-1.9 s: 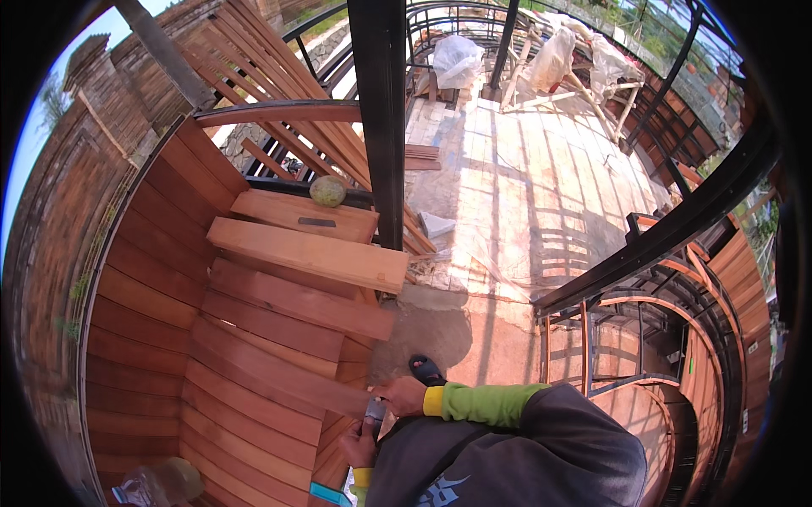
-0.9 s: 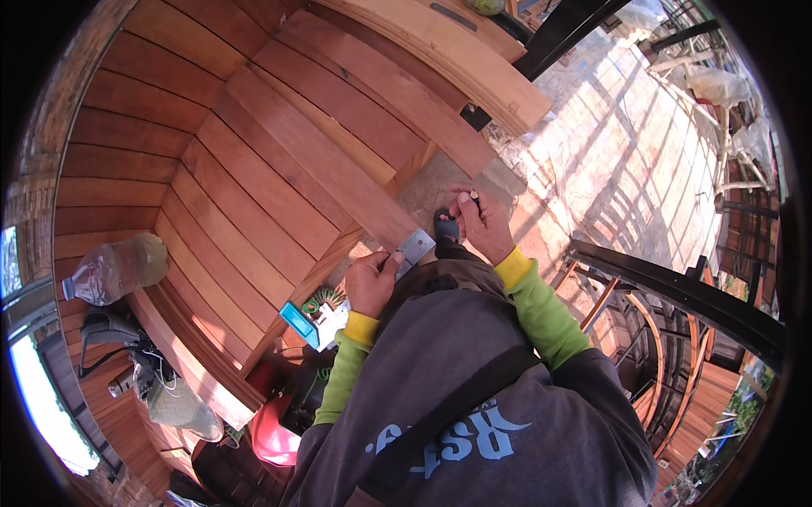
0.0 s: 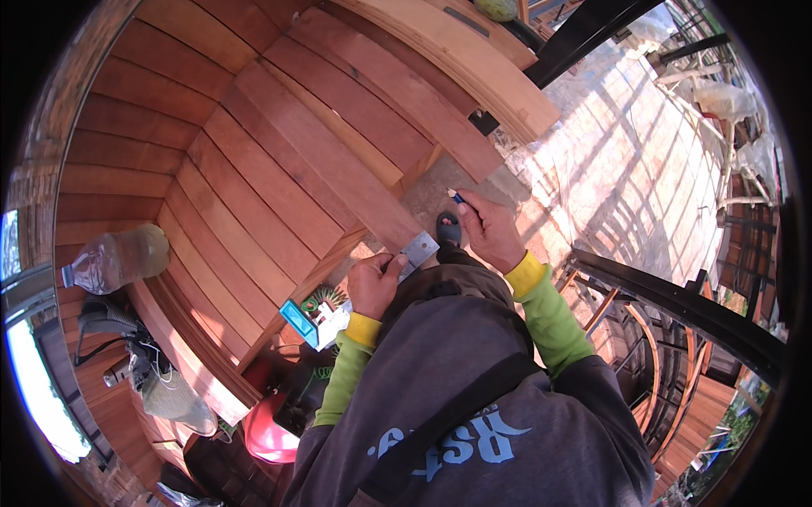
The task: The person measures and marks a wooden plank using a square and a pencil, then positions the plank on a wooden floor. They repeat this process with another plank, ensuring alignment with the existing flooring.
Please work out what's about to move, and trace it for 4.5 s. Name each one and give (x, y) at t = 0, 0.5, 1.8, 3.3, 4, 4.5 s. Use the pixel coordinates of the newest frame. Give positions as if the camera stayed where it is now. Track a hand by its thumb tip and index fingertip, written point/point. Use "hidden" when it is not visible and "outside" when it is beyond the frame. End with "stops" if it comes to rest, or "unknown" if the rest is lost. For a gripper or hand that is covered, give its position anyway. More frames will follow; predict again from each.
short blue pencil: (458, 199) (447, 217) (447, 232) (436, 221) (430, 234) (430, 234)
right hand: (461, 207)/(457, 191) (451, 224)/(445, 208) (450, 235)/(447, 220) (440, 231)/(437, 217) (437, 242)/(435, 233) (440, 243)/(437, 234)

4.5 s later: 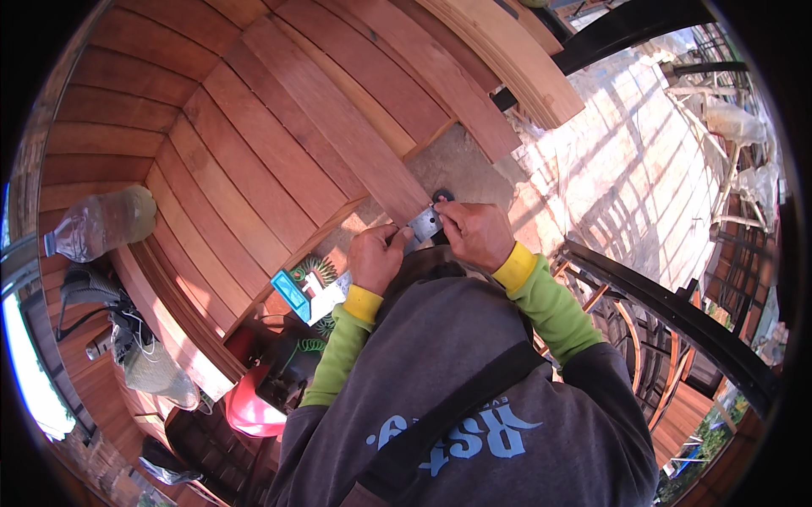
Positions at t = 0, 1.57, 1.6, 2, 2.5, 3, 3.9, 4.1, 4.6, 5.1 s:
steel try square with teal handle: (350, 276) (354, 276) (354, 277) (354, 276) (355, 273) (355, 276) (355, 275) (355, 276) (349, 291) (343, 293)
short blue pencil: (438, 210) (436, 208) (436, 209) (435, 206) (458, 209) (447, 213) (443, 214) (453, 189) (482, 206) (449, 239)
left hand: (409, 231)/(400, 233) (409, 232)/(399, 235) (409, 232)/(399, 236) (408, 232)/(399, 234) (409, 231)/(400, 234) (410, 231)/(400, 233) (410, 231)/(400, 234) (410, 232)/(402, 235) (399, 249)/(394, 241) (389, 253)/(383, 251)
right hand: (447, 220)/(444, 211) (442, 218)/(443, 213) (442, 219)/(443, 214) (442, 217)/(442, 210) (450, 210)/(447, 202) (445, 214)/(444, 207) (444, 217)/(444, 210) (455, 195)/(450, 182) (480, 209)/(473, 205) (432, 235)/(434, 241)

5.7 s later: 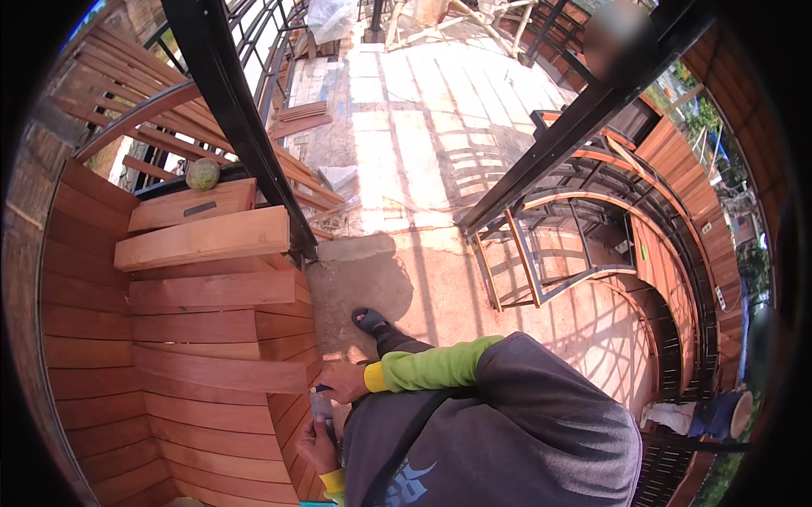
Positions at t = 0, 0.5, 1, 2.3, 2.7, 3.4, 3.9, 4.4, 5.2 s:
short blue pencil: (324, 388) (334, 375) (334, 375) (335, 378) (333, 377) (335, 375) (337, 374) (336, 373) (304, 365)
left hand: (319, 415)/(324, 419) (321, 403)/(332, 405) (322, 400)/(322, 398) (323, 404)/(313, 395) stops
right hand: (323, 397)/(323, 391) (329, 387)/(335, 382) (325, 383)/(332, 383) (325, 387)/(334, 390) (325, 387)/(335, 390) (326, 386)/(333, 391) (328, 387)/(332, 391) (327, 387)/(330, 389) (314, 367)/(297, 360)

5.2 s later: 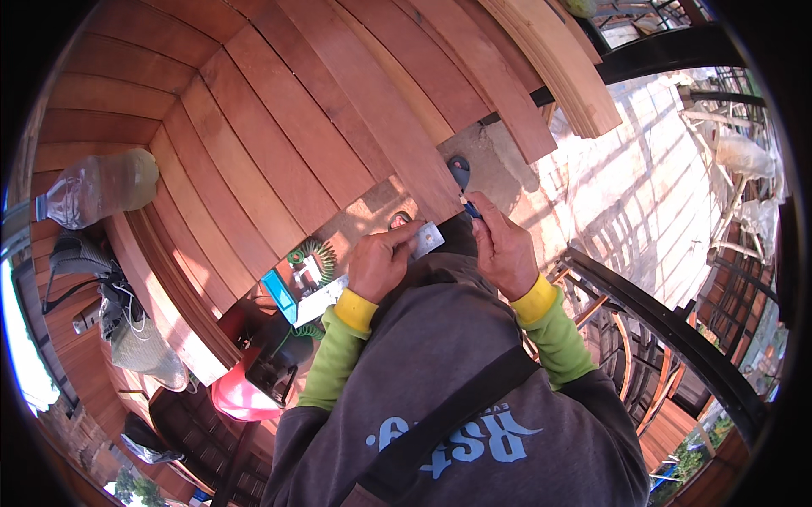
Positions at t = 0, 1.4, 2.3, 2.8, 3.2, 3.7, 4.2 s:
short blue pencil: (471, 209) (440, 223) stops
right hand: (476, 223)/(474, 199) (448, 235)/(448, 226) stops

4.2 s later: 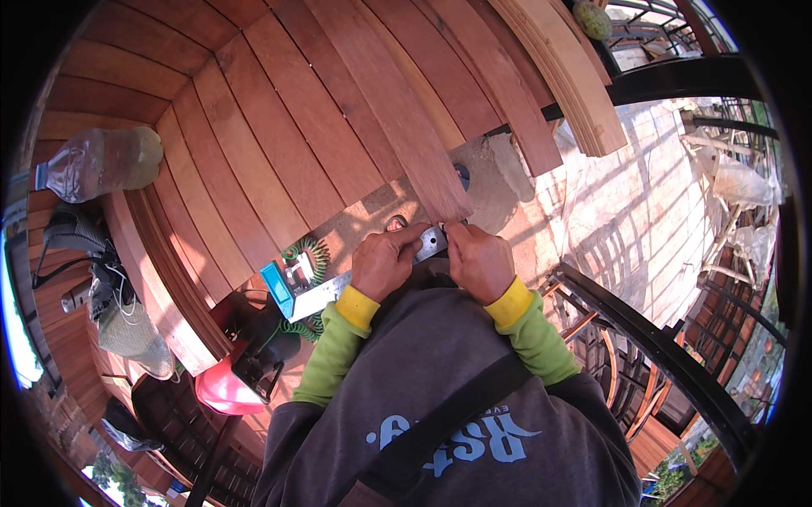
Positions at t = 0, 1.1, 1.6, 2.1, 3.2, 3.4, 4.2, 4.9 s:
steel try square with teal handle: (355, 276) hidden (355, 277) (345, 288) (374, 326) (387, 345) (429, 322) (404, 229)
short blue pencil: (444, 231) (444, 230) (443, 226) (522, 208) (458, 200) (442, 203) (477, 230) (512, 262)
reddish-brown wooden plank: (391, 98) (391, 98) (391, 98) (391, 98) (378, 101) (370, 108) (361, 104) (361, 104)
right hand: (451, 241)/(454, 236) (450, 241)/(454, 236) (451, 239)/(452, 232) (506, 206)/(501, 197) (442, 206)/(439, 211) (431, 215)/(435, 227) (460, 238)/(453, 242) (492, 280)/(491, 284)

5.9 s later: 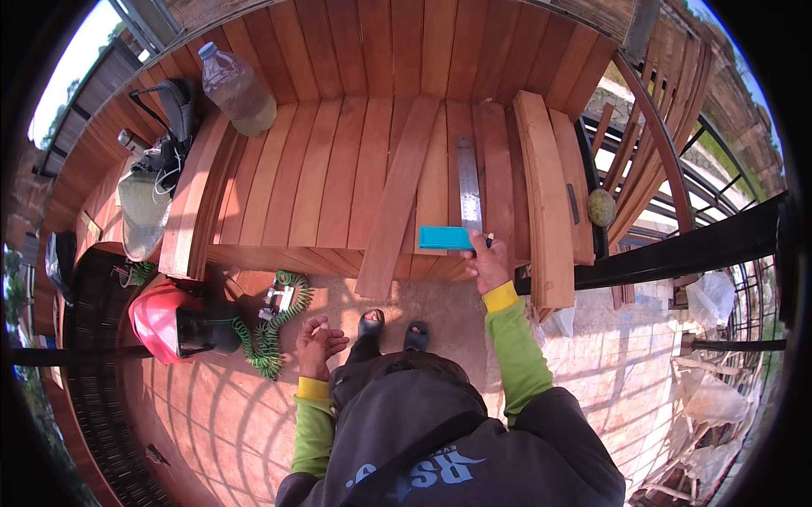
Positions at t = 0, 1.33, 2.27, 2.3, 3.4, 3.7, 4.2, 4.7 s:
steel try square with teal handle: (467, 203) (593, 176) (573, 187) (573, 183) stops
short blue pencil: (488, 242) (617, 204) (601, 225) (601, 226) (566, 268) (447, 297) (409, 295) (423, 299)
left hand: (326, 322)/(327, 319) (331, 324)/(332, 321) (337, 317)/(338, 316) (337, 318)/(338, 316) (357, 296)/(368, 297) (369, 296)/(370, 296) (373, 291)/(376, 290) (389, 304)/(389, 307)
right hand: (473, 228)/(470, 244) (613, 194)/(613, 199) (594, 212)/(590, 230) (592, 212)/(589, 230) (555, 249)/(545, 246) (432, 287)/(429, 286) (394, 290)/(399, 283) (409, 298)/(411, 292)

